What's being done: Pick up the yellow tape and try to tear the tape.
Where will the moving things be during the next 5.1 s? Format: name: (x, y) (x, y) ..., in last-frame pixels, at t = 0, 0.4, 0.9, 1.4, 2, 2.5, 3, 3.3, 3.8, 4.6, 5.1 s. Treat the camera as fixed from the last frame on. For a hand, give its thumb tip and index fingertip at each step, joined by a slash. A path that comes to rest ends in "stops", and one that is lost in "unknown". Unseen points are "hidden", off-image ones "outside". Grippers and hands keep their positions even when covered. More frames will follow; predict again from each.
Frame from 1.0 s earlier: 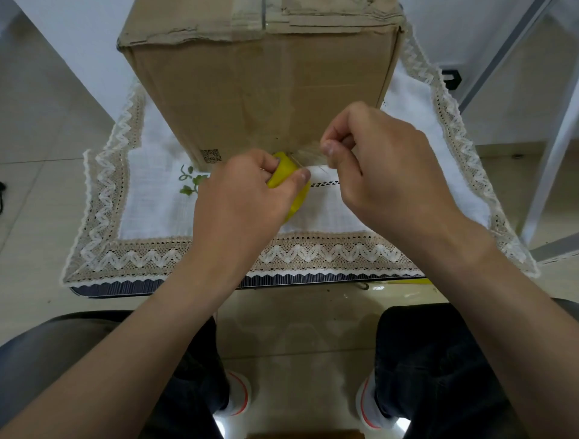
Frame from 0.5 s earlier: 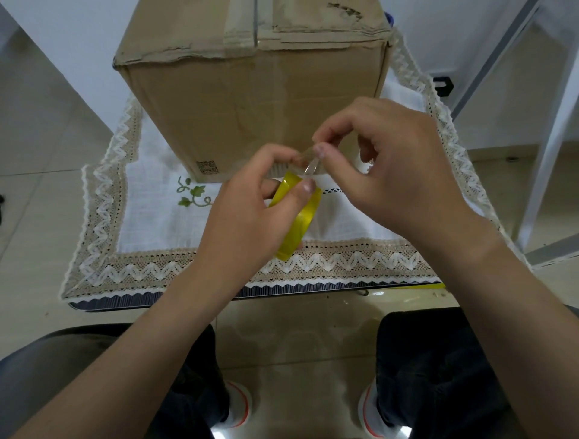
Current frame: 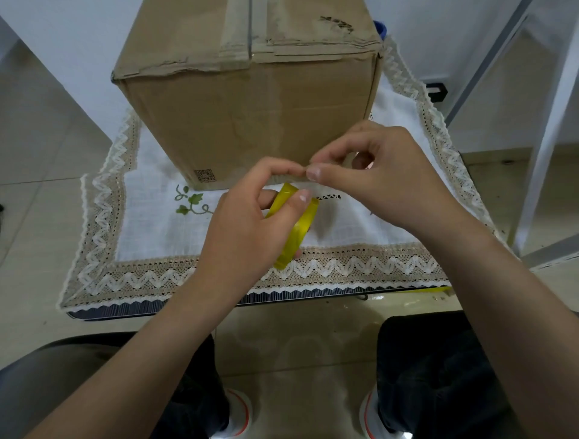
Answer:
yellow tape roll: (291, 224) (301, 217) (310, 207) (312, 205) (312, 205) (308, 205) (299, 204) stops
left hand: (307, 190)/(308, 176) (332, 200)/(296, 165) (287, 171)/(279, 161) (295, 167)/(300, 151) (301, 168)/(306, 153) (301, 167)/(307, 167) (292, 165)/(300, 157) (288, 155)/(288, 140) (290, 152)/(294, 154) (289, 153)/(292, 152) (289, 154)/(277, 145)
right hand: (307, 169)/(312, 164) (304, 151)/(310, 159) (304, 157)/(314, 164) (306, 152)/(315, 156) (306, 150)/(316, 156) (303, 153)/(317, 155) (307, 157)/(309, 155) (309, 155)/(310, 159) (310, 144)/(304, 147) (299, 158)/(300, 146) (298, 157)/(297, 146)

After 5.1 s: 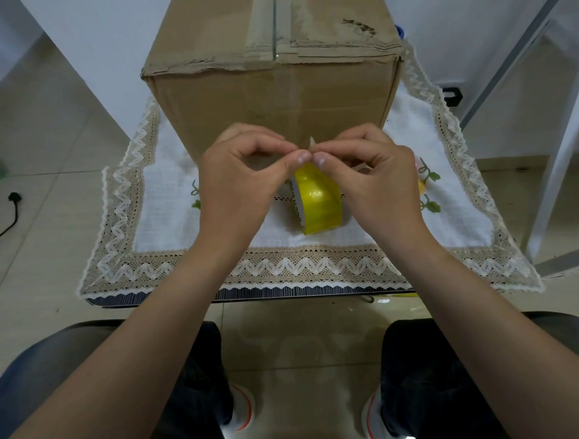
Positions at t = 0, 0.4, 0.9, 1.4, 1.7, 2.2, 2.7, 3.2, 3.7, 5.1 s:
yellow tape roll: (317, 199) (315, 200) (302, 208) (318, 206) (318, 207) (318, 209) (328, 206) (324, 190) (327, 203) (443, 139)
left hand: (307, 153)/(296, 143) (306, 151)/(304, 142) (307, 156)/(310, 144) (294, 153)/(306, 153) (304, 157)/(310, 150) (307, 161)/(314, 161) (318, 165)/(324, 204) (325, 203)/(331, 190) (329, 188)/(308, 217) (351, 187)/(361, 199)
right hand: (316, 156)/(315, 145) (309, 164)/(310, 158) (314, 165)/(312, 146) (318, 161)/(319, 171) (314, 162)/(315, 170) (313, 169)/(316, 159) (323, 163)/(329, 168) (328, 155)/(342, 162) (323, 179)/(329, 188) (432, 149)/(435, 144)

